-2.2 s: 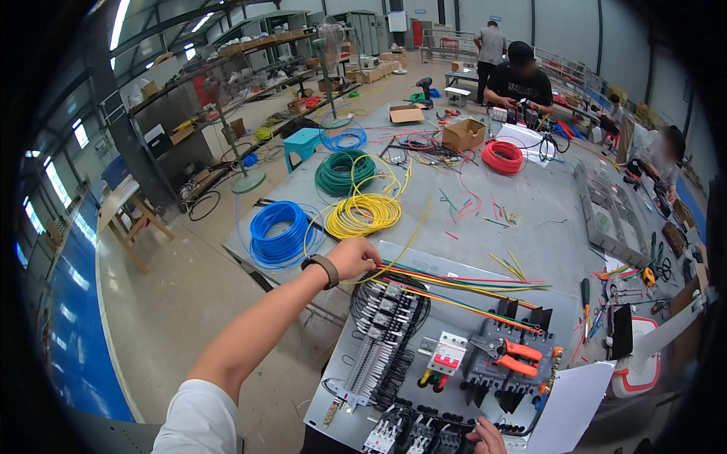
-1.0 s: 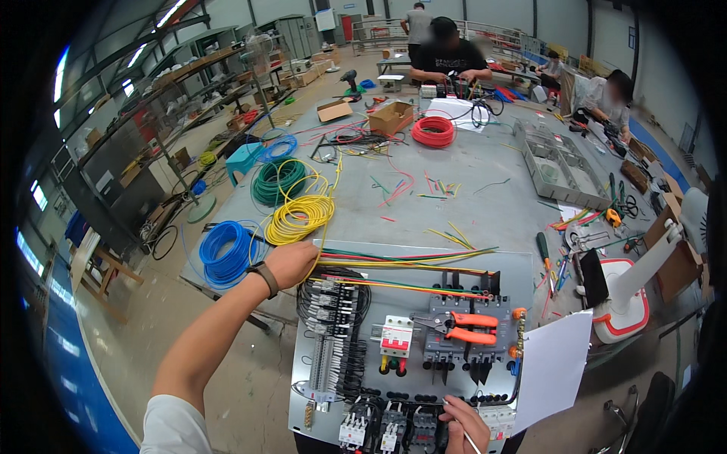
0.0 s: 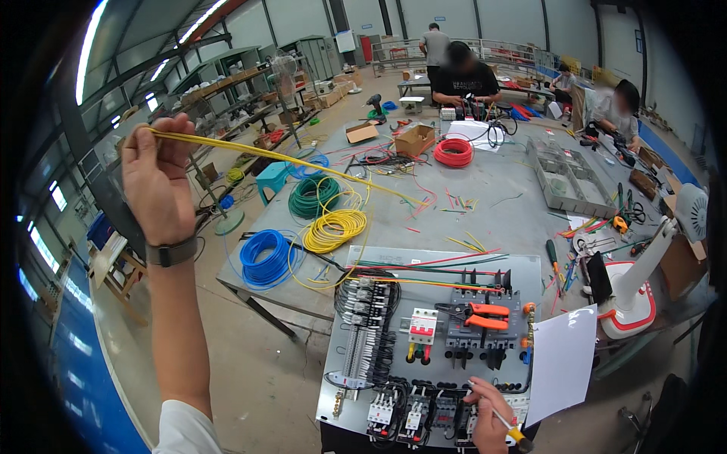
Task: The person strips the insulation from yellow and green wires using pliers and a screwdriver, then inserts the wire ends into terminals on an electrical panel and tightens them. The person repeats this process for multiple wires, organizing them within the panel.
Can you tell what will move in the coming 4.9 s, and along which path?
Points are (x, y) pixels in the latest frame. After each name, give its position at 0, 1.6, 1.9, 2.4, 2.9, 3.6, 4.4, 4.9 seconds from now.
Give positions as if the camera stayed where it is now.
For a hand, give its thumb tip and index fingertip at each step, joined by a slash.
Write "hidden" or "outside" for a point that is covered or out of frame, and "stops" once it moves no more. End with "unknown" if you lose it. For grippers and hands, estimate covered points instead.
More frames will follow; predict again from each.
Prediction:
pair of yellow wires: (290, 159) (505, 388) (517, 393) (521, 395) (523, 398) (525, 401) (522, 402) (521, 407)
yellow T-handle hex key: (507, 424) (538, 399) (549, 395) (547, 398) (549, 402) (551, 406) (552, 407) (547, 419)
small silver bolt with washers: (469, 385) (487, 361) (508, 353) (517, 352) (522, 354) (526, 357) (525, 358) (529, 371)
left hand: (143, 132)/(153, 124) outside outside outside outside outside outside outside
right hand: (482, 398)/(476, 387) (528, 378)/(498, 363) (551, 370)/(519, 351) (552, 370)/(528, 353) (557, 374)/(533, 356) (559, 378)/(535, 359) (562, 379)/(531, 358) (563, 393)/(540, 373)

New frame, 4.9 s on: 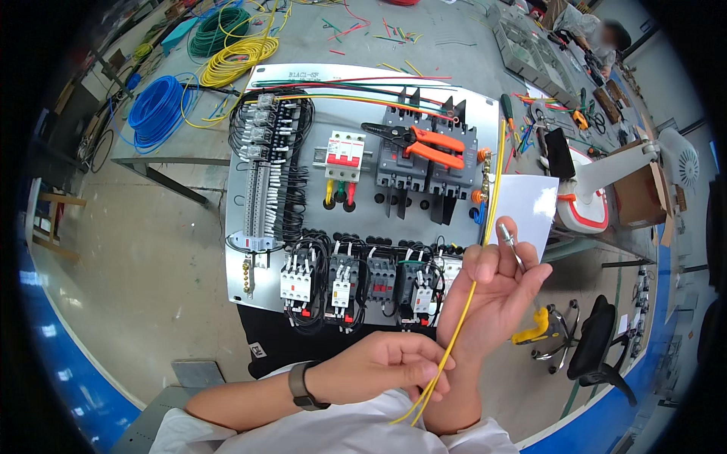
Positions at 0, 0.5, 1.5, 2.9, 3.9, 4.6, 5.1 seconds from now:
pair of yellow wires: (475, 281) (454, 275) (453, 263) (358, 322) (398, 348) (386, 325) (330, 378)
yellow T-handle hex key: (534, 311) (537, 288) (509, 273) (507, 290) (498, 339) (509, 348) (484, 333)
small silver bolt with washers: (507, 234) (491, 241) (416, 304) (404, 317) hidden (414, 323) (401, 322)
left hand: (431, 367)/(450, 368) (404, 364)/(404, 359) (368, 368)/(370, 360) (317, 348)/(325, 334) (385, 355)/(391, 356) (376, 330)/(387, 325) (377, 328)/(404, 323)
right hand: (551, 277)/(526, 240) (546, 265)/(512, 246) (442, 278)/(426, 283) (435, 288)/(415, 289) (411, 342)/(402, 338) (459, 336)/(439, 320) (451, 332)/(421, 314)

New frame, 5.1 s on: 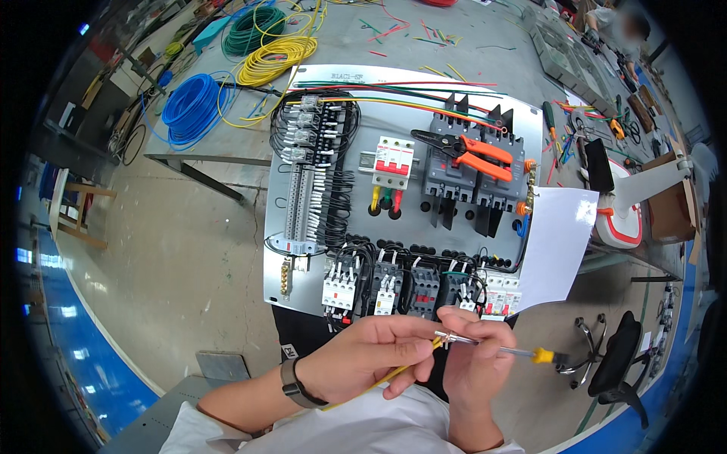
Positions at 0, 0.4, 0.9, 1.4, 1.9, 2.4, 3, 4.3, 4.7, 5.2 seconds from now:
pair of yellow wires: (369, 388) (371, 382) (291, 352) (360, 308) (374, 299) (365, 292) (377, 303) (250, 358) (257, 350) (269, 331)
yellow T-handle hex key: (526, 353) (497, 338) (529, 267) (495, 261) (494, 254) stops
orange-handled wire strippers: (466, 152) (466, 152) (466, 152) (466, 152) (466, 152) (487, 160) (401, 383) (389, 371) stops
small silver bolt with washers: (445, 337) (441, 336) (344, 291) (370, 301) (381, 293) (373, 286) (389, 297) (383, 310) (380, 308) (373, 306)
left hand: (421, 342)/(447, 337) (416, 344)/(446, 328) (331, 299)/(347, 279) (356, 312)/(369, 289) (368, 306)/(382, 285) (361, 299)/(374, 276) (372, 312)/(383, 283) (354, 321)/(373, 296) (353, 318)/(371, 291) (348, 314)/(366, 287)
right hand: (493, 350)/(465, 330) (490, 343)/(455, 329) (491, 297)/(486, 308) (490, 288)/(497, 284) (487, 179)/(487, 137) (486, 173)/(477, 134) (421, 396)/(368, 395) (404, 376)/(361, 383) (407, 365)/(360, 383) (409, 358)/(362, 388)

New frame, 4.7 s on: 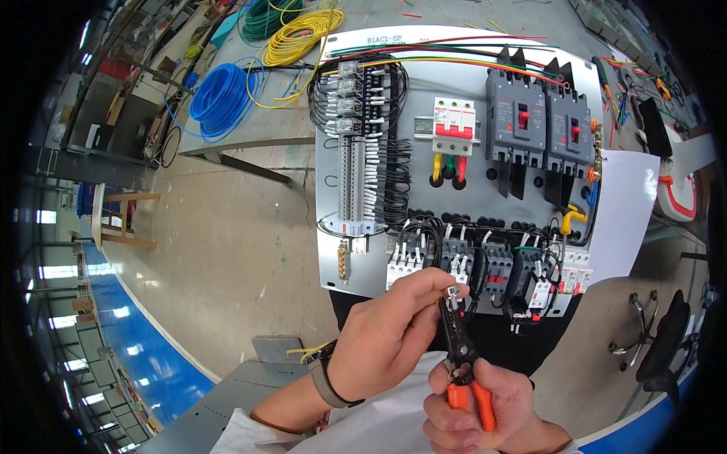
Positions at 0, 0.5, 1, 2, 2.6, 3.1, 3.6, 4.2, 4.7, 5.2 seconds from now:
pair of yellow wires: (312, 351) (326, 330) (321, 319) (303, 332) (329, 336) (347, 339) (347, 338) (446, 341) (447, 328) (451, 324)
orange-handled wire strippers: (462, 368) (462, 364) (464, 362) (590, 233) (581, 228) stops
small silver bolt with washers: (452, 295) (444, 294) (445, 300) (431, 299) (472, 308) (491, 325) (502, 329) (542, 317) (580, 273) (575, 282)
left hand: (421, 307)/(441, 276) (415, 304)/(436, 272) (426, 310)/(439, 279) (419, 307)/(430, 287) (454, 317)/(471, 288) (463, 342)/(473, 319) (468, 346)/(471, 327) (469, 350)/(470, 335) (427, 340)/(431, 337) (471, 325)/(469, 324)
right hand: (480, 359)/(429, 383) (482, 351)/(430, 389) (486, 346)/(433, 392) (581, 238)/(593, 226) (521, 313)/(518, 287) (493, 329)/(489, 309) (488, 337)/(483, 317) (533, 331)/(523, 314) (566, 282)/(560, 262) (535, 304)/(529, 275)

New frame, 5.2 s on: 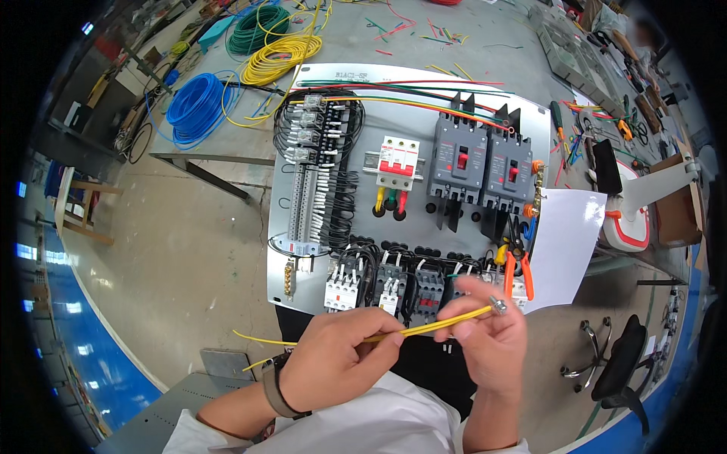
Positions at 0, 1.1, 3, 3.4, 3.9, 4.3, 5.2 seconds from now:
pair of yellow wires: (381, 337) (405, 328) (365, 314) (357, 309) (368, 240) (374, 235) (379, 240)
small silver bolt with washers: (499, 305) (530, 311) (508, 284) (501, 280) (492, 195) stops
left hand: (399, 340)/(398, 339) (398, 334)/(406, 329) (403, 316)/(397, 313) (407, 305)/(402, 301) (329, 261)/(331, 248) (335, 263)/(337, 247) (257, 245)/(267, 233)
right hand: (460, 324)/(455, 298) (458, 327)/(456, 315) (433, 314)/(438, 300) (427, 308)/(428, 293) (452, 212)/(449, 208) (451, 209)/(448, 206) (455, 208)/(454, 205)

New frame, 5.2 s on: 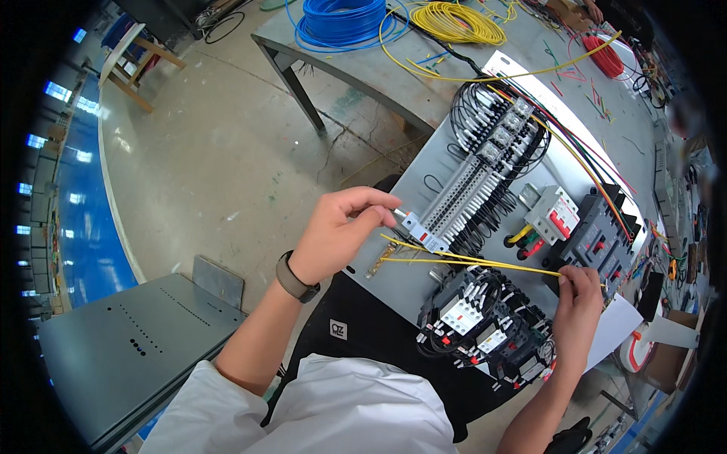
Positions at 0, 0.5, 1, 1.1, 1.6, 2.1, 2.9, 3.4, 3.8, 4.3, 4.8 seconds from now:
pair of yellow wires: (488, 263) (495, 266) (537, 295) (537, 295) (532, 327) (548, 347) (558, 350) (550, 333) (547, 337) (530, 328) (527, 325)
small silver bolt with washers: (603, 286) (605, 288) (630, 329) (627, 329) (620, 346) (618, 361) outside (518, 437) (526, 420) (551, 412) hidden
left hand: (379, 210)/(397, 203) (398, 219)/(412, 211) (557, 319)/(567, 303) (560, 318)/(568, 306) (548, 335)/(552, 332) (545, 353)/(550, 348) (555, 354)/(564, 346) (545, 341)/(555, 330) (529, 341)/(558, 326) (453, 317)/(483, 306) (475, 309)/(507, 297)
right hand: (568, 277)/(568, 273) (567, 280)/(565, 275) (581, 318)/(584, 308) (580, 323)/(584, 312) (561, 348)/(571, 333) (568, 362)/(568, 346) (540, 377)/(563, 372) (553, 370)/(553, 350) (543, 379)/(514, 378) (570, 372)/(553, 372) (574, 358)/(556, 357)

